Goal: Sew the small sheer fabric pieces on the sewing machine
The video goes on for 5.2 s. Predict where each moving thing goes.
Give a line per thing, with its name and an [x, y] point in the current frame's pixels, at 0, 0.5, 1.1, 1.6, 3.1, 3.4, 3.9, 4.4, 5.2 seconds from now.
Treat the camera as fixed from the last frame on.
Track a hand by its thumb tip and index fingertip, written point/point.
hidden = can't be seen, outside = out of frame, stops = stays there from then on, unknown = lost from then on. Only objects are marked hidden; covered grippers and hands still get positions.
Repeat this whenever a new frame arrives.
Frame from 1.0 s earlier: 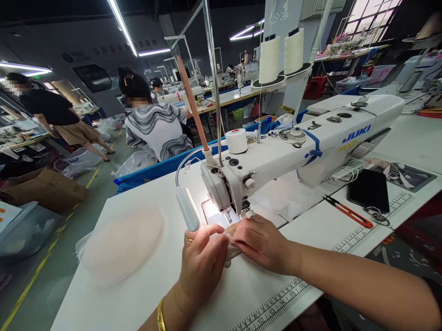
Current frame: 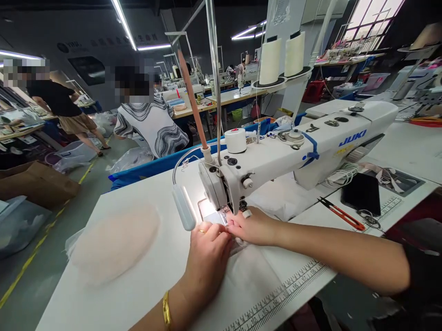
sheer pale pink fabric piece: [240, 250] [236, 245] [238, 242] [232, 237] [233, 230] [235, 233] [234, 230] [231, 234] [230, 233]
left hand: [226, 235]/[230, 244] [226, 238]/[232, 234] [228, 237]/[232, 230] [219, 241]/[231, 231] [222, 231]/[232, 233] [221, 229]/[227, 233] [221, 229]/[227, 236] [222, 233]/[233, 238] [218, 234]/[229, 237]
right hand: [232, 225]/[234, 230] [236, 230]/[233, 234] [239, 223]/[227, 218] [240, 242]/[242, 243] [246, 229]/[248, 238] [250, 221]/[241, 229] [242, 227]/[240, 233] [237, 243]/[235, 238] [238, 236]/[246, 241]

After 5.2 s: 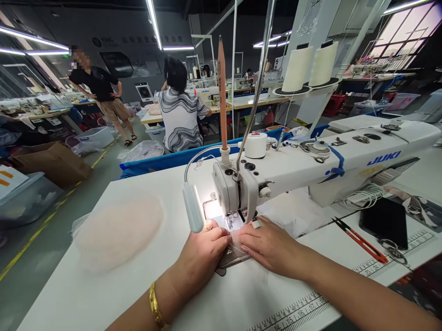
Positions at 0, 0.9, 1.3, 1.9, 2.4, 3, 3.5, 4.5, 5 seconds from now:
sheer pale pink fabric piece: [235, 240] [230, 233] [226, 230] [230, 232] [225, 228] [220, 224] [216, 220] [45, 277] [114, 241]
left hand: [222, 238]/[233, 244] [227, 231]/[220, 231] [231, 261]/[230, 264] [233, 253]/[239, 256] [228, 248]/[236, 252] [221, 239]/[230, 245] unknown
right hand: [243, 244]/[250, 251] [242, 237]/[237, 230] [243, 243]/[232, 239] [249, 241]/[248, 247] [248, 236]/[238, 232] [247, 238]/[237, 236] [247, 238]/[234, 238] [84, 223]/[113, 208] [139, 199]/[144, 195]

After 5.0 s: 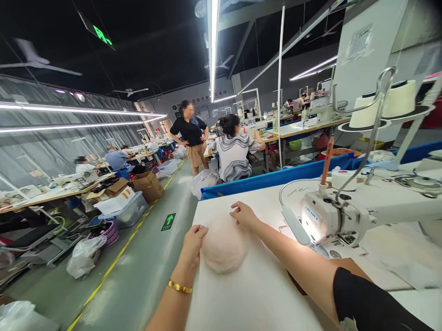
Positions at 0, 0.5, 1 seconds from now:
sheer pale pink fabric piece: [224, 239] [251, 223] [251, 223]
right hand: [230, 211]/[232, 209] [342, 266]/[337, 260] outside

